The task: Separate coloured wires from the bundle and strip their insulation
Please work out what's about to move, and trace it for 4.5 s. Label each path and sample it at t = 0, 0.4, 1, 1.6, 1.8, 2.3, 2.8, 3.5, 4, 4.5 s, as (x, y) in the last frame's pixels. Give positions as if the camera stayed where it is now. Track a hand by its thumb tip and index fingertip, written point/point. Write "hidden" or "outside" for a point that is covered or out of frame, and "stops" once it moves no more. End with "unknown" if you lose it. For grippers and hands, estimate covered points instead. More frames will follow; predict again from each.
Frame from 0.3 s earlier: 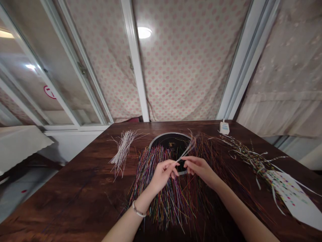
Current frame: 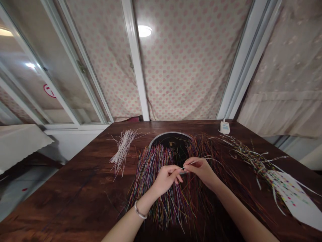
thin white wire strands: (190, 164) (189, 166) (186, 170) (186, 171) (185, 172) (185, 174) (188, 182) (187, 177) stops
left hand: (182, 169)/(186, 174) (182, 171)/(184, 176) (181, 173)/(183, 178) (182, 175)/(183, 180) (183, 178)/(185, 182) (184, 177)/(186, 182) (186, 183)/(187, 188) (183, 178)/(184, 182) (186, 180)/(190, 189) (185, 180)/(180, 186)
right hand: (186, 167)/(185, 166) (183, 171)/(183, 169) (185, 170)/(186, 169) (191, 169)/(191, 166) (189, 170)/(188, 168) (187, 175)/(187, 173) (192, 181)/(192, 174) (196, 173)/(196, 168) (185, 177)/(183, 171) (187, 174)/(189, 173)

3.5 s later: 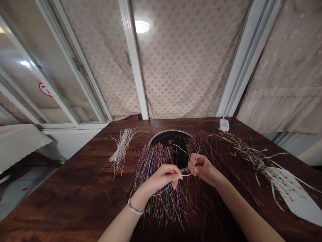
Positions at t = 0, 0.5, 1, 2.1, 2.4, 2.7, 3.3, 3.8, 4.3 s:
thin white wire strands: (187, 175) (183, 174) (185, 175) (184, 171) (184, 174) (182, 173) (182, 172) (182, 178) (184, 183)
left hand: (182, 176)/(183, 180) (185, 178)/(189, 187) (184, 178)/(180, 184) (185, 171)/(184, 183) (187, 176)/(182, 186) (185, 177)/(180, 185) (182, 177)/(179, 184) (185, 175)/(188, 184) (188, 182)/(189, 192)
right hand: (195, 171)/(196, 166) (185, 175)/(183, 169) (186, 172)/(188, 171) (186, 171)/(184, 163) (186, 174)/(187, 173) (187, 173)/(186, 172) (187, 171)/(186, 169) (188, 174)/(188, 171) (192, 178)/(194, 174)

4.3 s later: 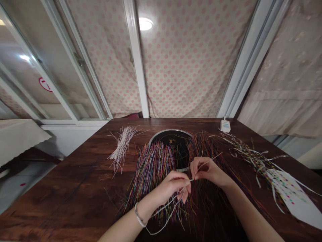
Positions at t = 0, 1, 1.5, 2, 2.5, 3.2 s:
thin white wire strands: (186, 183) (181, 180) (182, 186) (181, 189) (180, 189) (191, 178)
left hand: (190, 182)/(190, 192) (187, 174)/(191, 187) (190, 179)/(192, 191) (192, 180)/(196, 191) (190, 178)/(193, 188) (191, 180)/(191, 191)
right hand: (194, 178)/(196, 174) (191, 174)/(192, 173) (193, 175)/(196, 174) (193, 177)/(194, 171) (192, 173)/(190, 172) (209, 158)/(212, 155)

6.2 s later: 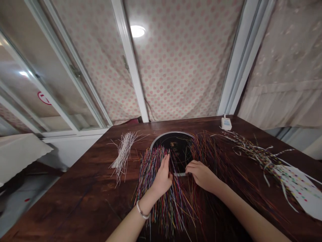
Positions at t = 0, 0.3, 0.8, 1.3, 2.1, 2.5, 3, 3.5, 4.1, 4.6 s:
few white wire strands: hidden hidden (182, 180) (182, 175) (180, 170) (180, 170) (183, 170) stops
left hand: (169, 174)/(170, 156) (169, 174)/(175, 168) (170, 177)/(180, 169) (172, 178)/(181, 169) (177, 170)/(181, 159) (184, 171)/(179, 160) (186, 171)/(179, 166) (186, 171)/(179, 171) (186, 170)/(179, 172) (187, 172)/(182, 171)
right hand: (193, 174)/(183, 175) (193, 177)/(178, 176) (195, 169)/(189, 171) (193, 172)/(184, 172) (191, 174)/(178, 162) (186, 173)/(177, 164) (184, 167)/(181, 170) (184, 169)/(183, 173) stops

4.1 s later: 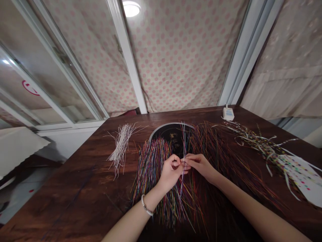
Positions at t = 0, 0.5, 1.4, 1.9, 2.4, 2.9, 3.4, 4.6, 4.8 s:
few white wire strands: (184, 164) (184, 164) (184, 162) (182, 163) (185, 165) (187, 166) (189, 168) (185, 162) (184, 161)
left hand: (187, 163)/(180, 164) (188, 164)/(182, 163) (186, 162)/(185, 161) (185, 163)/(183, 162) (188, 164)/(186, 163) (189, 165)/(191, 166) (192, 168)/(193, 171) (189, 162)/(188, 165) (188, 162)/(188, 164)
right hand: (185, 161)/(184, 167) (185, 161)/(184, 167) (183, 161)/(184, 164) (183, 162)/(183, 164) (189, 156)/(189, 157) (192, 154)/(189, 153) (192, 151)/(190, 151) (186, 158)/(185, 152) (187, 157)/(184, 154)

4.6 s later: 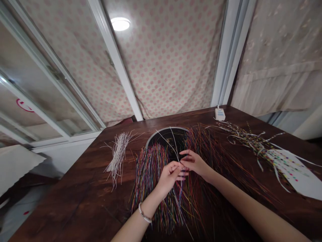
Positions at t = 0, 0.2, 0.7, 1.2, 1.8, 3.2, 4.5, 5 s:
few white wire strands: (180, 165) (179, 165) (157, 156) (116, 154) hidden hidden hidden hidden
thin orange-yellow wire: hidden hidden hidden hidden hidden (181, 171) (183, 166) (187, 164)
left hand: (182, 166)/(183, 168) (182, 166)/(183, 167) (159, 155)/(159, 153) (120, 160)/(118, 152) (122, 157)/(120, 152) (164, 176)/(167, 159) (166, 169)/(165, 165) (167, 169)/(166, 167)
right hand: (181, 162)/(180, 155) (181, 161)/(178, 158) (190, 155)/(189, 153) (193, 154)/(192, 146) (197, 154)/(193, 152) (187, 165)/(183, 166) (186, 168)/(185, 167) (190, 165)/(189, 164)

